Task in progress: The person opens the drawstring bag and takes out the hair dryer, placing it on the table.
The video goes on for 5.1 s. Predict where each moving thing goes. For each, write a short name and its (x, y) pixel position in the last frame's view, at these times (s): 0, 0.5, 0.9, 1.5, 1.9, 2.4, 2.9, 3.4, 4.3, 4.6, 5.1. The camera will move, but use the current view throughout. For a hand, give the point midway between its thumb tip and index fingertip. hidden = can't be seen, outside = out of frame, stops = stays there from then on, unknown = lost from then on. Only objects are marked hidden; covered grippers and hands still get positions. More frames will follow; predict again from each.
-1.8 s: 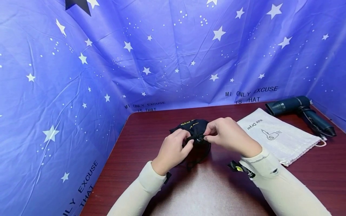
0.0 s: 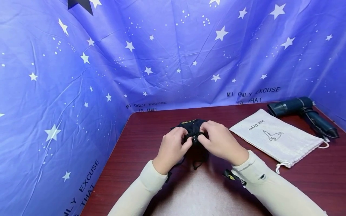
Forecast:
right hand: (207, 136) (208, 137) (209, 136) (210, 135) (211, 134) (212, 133) (213, 133) (213, 132) (214, 132) (213, 133) (211, 132)

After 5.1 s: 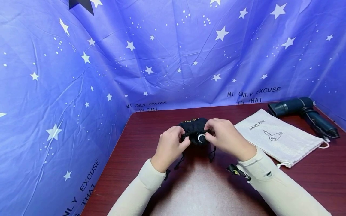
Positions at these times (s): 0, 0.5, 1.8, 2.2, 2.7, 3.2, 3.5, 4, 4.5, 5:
white hair dryer with black cord: (201, 139) (202, 139) (204, 139) (205, 139) (206, 139) (207, 138) stops
right hand: (212, 132) (213, 134) (216, 134) (217, 134) (218, 133) (220, 132) (221, 132) (222, 132) stops

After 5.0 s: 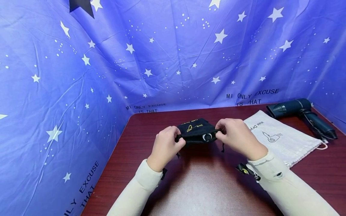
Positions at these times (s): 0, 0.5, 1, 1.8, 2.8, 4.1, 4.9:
white hair dryer with black cord: (208, 137) (209, 137) (209, 137) (209, 140) (211, 138) (213, 141) (214, 146)
left hand: (183, 138) (183, 138) (183, 138) (183, 138) (181, 140) (186, 145) (190, 151)
right hand: (223, 132) (224, 132) (225, 131) (223, 130) (227, 131) (228, 130) (229, 139)

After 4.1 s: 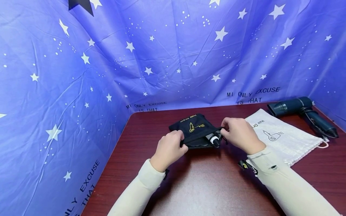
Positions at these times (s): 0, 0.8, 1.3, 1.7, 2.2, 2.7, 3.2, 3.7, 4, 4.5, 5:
black drawstring bag: (195, 131) (194, 133) (194, 136) (193, 137) stops
left hand: (187, 144) (191, 150) (189, 152) (185, 147) (175, 137) (174, 131) (176, 125) (177, 128) (177, 128) (176, 129) (174, 128)
right hand: (228, 129) (230, 138) (226, 140) (221, 141) (222, 145) (218, 148) (219, 147) (219, 146) (219, 145) (218, 143) (219, 140)

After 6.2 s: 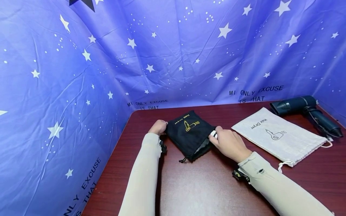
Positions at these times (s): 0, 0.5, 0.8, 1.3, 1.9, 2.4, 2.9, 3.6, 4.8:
right hand: (219, 137) (220, 137) (220, 137) (221, 138) (223, 137) (226, 138) (228, 138) (230, 138) (234, 139)

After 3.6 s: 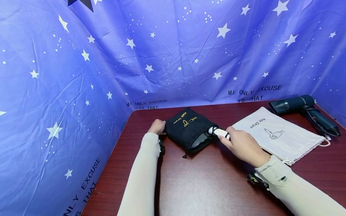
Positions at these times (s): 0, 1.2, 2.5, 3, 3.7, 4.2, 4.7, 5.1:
white hair dryer with black cord: (215, 133) (216, 134) (215, 135) (214, 136) (213, 137) (213, 139) (213, 140) (210, 140)
right hand: (229, 137) (233, 139) (240, 142) (242, 143) (244, 146) (246, 147) (246, 148) (242, 148)

